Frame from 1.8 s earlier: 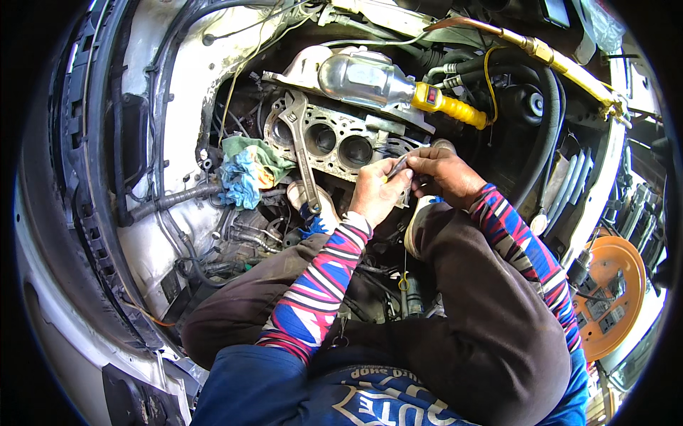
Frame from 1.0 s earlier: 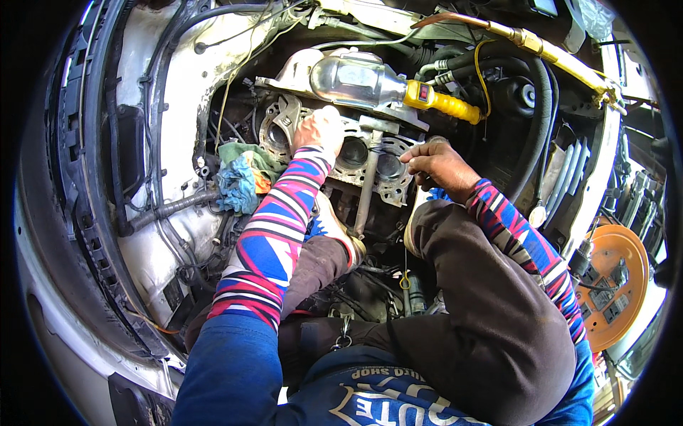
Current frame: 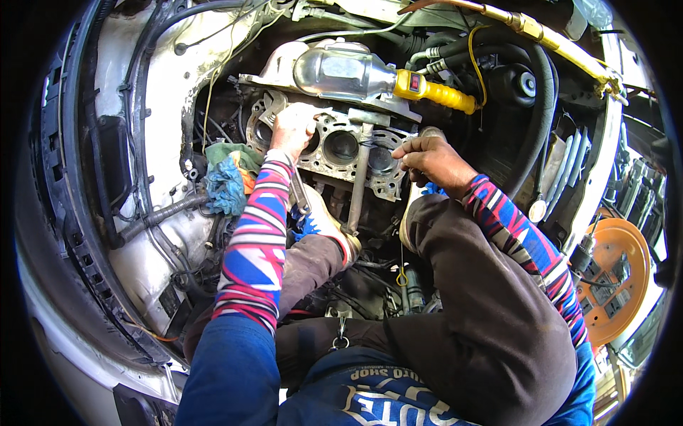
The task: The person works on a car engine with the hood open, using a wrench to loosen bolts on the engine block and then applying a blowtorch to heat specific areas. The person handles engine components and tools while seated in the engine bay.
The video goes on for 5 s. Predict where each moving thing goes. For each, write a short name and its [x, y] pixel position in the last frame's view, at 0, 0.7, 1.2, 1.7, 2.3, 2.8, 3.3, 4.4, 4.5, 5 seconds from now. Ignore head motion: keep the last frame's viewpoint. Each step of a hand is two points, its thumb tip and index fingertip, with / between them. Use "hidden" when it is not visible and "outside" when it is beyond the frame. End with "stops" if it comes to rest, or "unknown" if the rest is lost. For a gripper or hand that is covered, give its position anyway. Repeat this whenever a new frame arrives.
thin steel punch: [317, 112] [326, 114] [389, 158] [357, 131] [342, 139] [361, 146] [384, 168] [348, 142] [357, 142] [351, 132]
metal-handled hammer: [362, 167] [362, 167] [362, 167] [362, 167] [362, 167] [362, 167] [381, 165] [367, 189] stops
left hand: [313, 113]/[317, 116] [331, 114]/[322, 112] [394, 162]/[400, 155] [353, 132]/[350, 127] [345, 141]/[342, 141] [375, 147]/[359, 146] [388, 174]/[376, 161] [355, 144]/[349, 141] [360, 143]/[355, 137] [353, 136]/[349, 133]
right hand: [405, 161]/[396, 157] [405, 161]/[396, 157] [397, 151]/[391, 157] [401, 153]/[400, 159] [403, 155]/[399, 158] [407, 152]/[401, 152] [414, 149]/[408, 148] [405, 155]/[400, 157] stops

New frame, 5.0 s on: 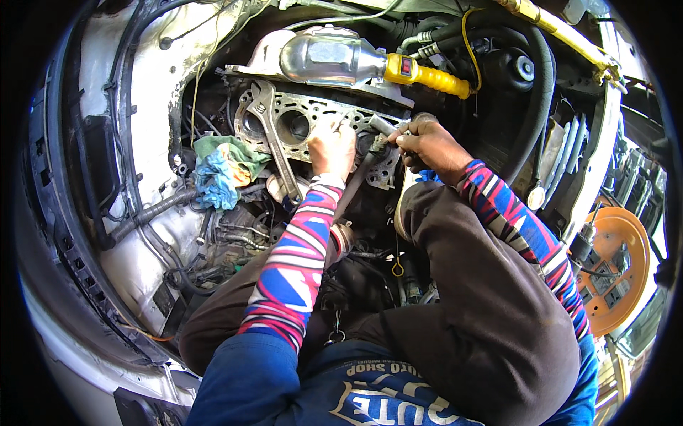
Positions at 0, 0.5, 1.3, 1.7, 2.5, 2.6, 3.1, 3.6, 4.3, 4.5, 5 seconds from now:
thin steel punch: [341, 119] [399, 158] [333, 142] [312, 138] [315, 135] [315, 137] [321, 133] [321, 128] [337, 360] outside [294, 402]
bunch of small metal bits: [399, 131] [421, 161] hidden hidden hidden hidden hidden hidden outside [542, 414] [563, 393]
left hand: [343, 123]/[339, 121] [410, 158]/[409, 150] [284, 176]/[286, 183] [310, 141]/[308, 135] [314, 139]/[309, 135] [315, 143]/[312, 136] [318, 138]/[312, 133] [317, 135]/[309, 131] [371, 378]/[372, 362] outside [283, 409]/[310, 392]
right hand: [397, 139]/[392, 142] [412, 147]/[398, 152] unknown

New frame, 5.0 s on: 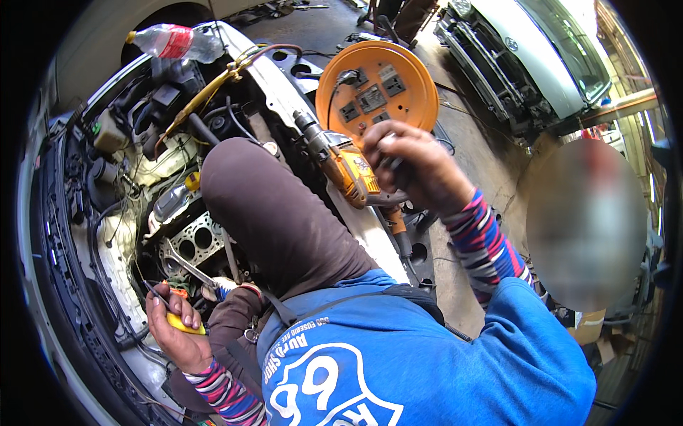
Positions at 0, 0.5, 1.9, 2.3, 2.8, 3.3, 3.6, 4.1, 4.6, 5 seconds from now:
thin steel punch: [156, 293] hidden outside hidden hidden hidden hidden hidden hidden hidden
yellow lighter: [186, 324] [201, 335] outside [193, 365] [198, 68] [225, 74] [199, 79] [125, 104] hidden [69, 161]
brass gas torch with hoses: [205, 94] [205, 94] [205, 94] [205, 94] [205, 94] [205, 94] [208, 102] [136, 71] hidden [65, 154]
left hand: [152, 299]/[161, 286] [170, 308]/[173, 297] outside [182, 366]/[173, 351] [185, 329]/[179, 322] [207, 308]/[203, 307] [205, 305]/[200, 304] [197, 296]/[191, 291] [105, 223]/[87, 207] [106, 277]/[106, 269]
right hand: [388, 144]/[369, 145] [495, 154]/[497, 160] [178, 245]/[162, 230] [222, 372]/[205, 358] [190, 94]/[195, 96] [235, 76]/[219, 72] [234, 92]/[225, 80] [170, 79]/[185, 62] unknown

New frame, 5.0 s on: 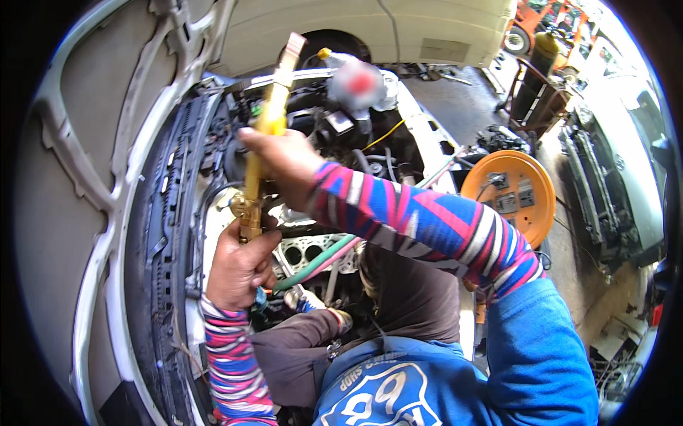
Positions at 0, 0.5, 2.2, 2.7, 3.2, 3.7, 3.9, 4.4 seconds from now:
yellow lighter: [273, 126] [259, 304] [279, 310] [292, 305] [284, 301] [278, 306] [276, 311] [272, 311]
brass gas torch with hoses: [270, 117] [253, 320] [271, 311] [283, 313] [278, 304] [273, 312] [270, 315] [268, 314]
left hand: [272, 235]/[267, 229] [276, 409]/[248, 395] [261, 387]/[295, 377] [273, 378]/[299, 384] [272, 387]/[274, 369] [301, 386]/[281, 376] [299, 388]/[281, 381] [300, 392]/[282, 378]
right hand: [243, 132]/[248, 147] [235, 309]/[242, 323] [258, 324]/[272, 331] [269, 318]/[279, 322] [262, 313]/[279, 322] [257, 318]/[272, 326] [256, 324]/[271, 331] [253, 324]/[269, 332]

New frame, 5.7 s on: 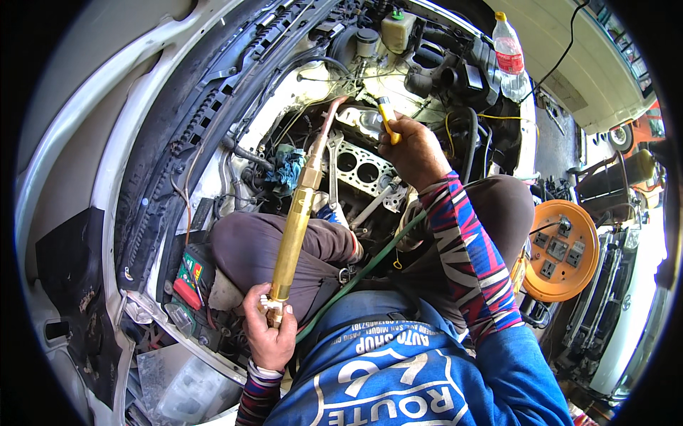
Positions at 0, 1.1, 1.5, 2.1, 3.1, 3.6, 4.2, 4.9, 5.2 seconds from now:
yellow lighter: [390, 122] hidden hidden hidden hidden [407, 72] [399, 70] hidden hidden
brass gas torch with hoses: [304, 196] [311, 202] [304, 198] [295, 200] [298, 193] [297, 211] [303, 206] [330, 190] [333, 191]
left hand: [286, 311]/[264, 286] [292, 311]/[272, 290] [290, 311]/[268, 291] [287, 311]/[262, 289] [287, 314]/[258, 298] [285, 312]/[264, 283] [288, 314]/[262, 289] [278, 318]/[274, 282] [282, 315]/[277, 279]
right hand: [391, 120]/[382, 117] [354, 102]/[363, 90] [368, 105]/[370, 87] [376, 114]/[382, 98] [392, 90]/[398, 110] [385, 73]/[384, 86] [388, 71]/[389, 75] [393, 69]/[399, 94] [377, 78]/[404, 95]

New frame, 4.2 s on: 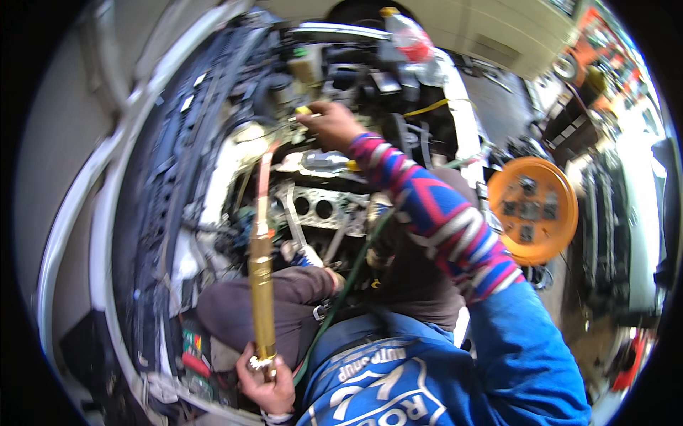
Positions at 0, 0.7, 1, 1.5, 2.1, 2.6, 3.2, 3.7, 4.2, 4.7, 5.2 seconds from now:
yellow lighter: [304, 111] hidden hidden hidden [308, 166] [247, 286] [247, 290] [250, 294] [240, 304] stops
brass gas torch with hoses: [260, 264] [271, 245] [273, 246] [272, 247] [244, 252] [235, 262] [233, 264] [235, 269] [225, 277] [232, 277] [230, 274]
left hand: [277, 360]/[249, 343] [262, 364]/[254, 335] [263, 361]/[255, 332] [263, 363]/[256, 335] [258, 361]/[247, 337] [270, 352]/[252, 336] [269, 352]/[254, 341] [270, 355]/[254, 344] [238, 359]/[248, 356] [244, 362]/[247, 354] [244, 362]/[248, 355]
right hand: [293, 117]/[298, 118] [291, 116]/[312, 133] [278, 132]/[314, 133] [294, 131]/[298, 121] [291, 187]/[299, 175] [235, 311]/[240, 308] [235, 313]/[240, 309] [240, 319]/[240, 309] [232, 328]/[234, 312] stops

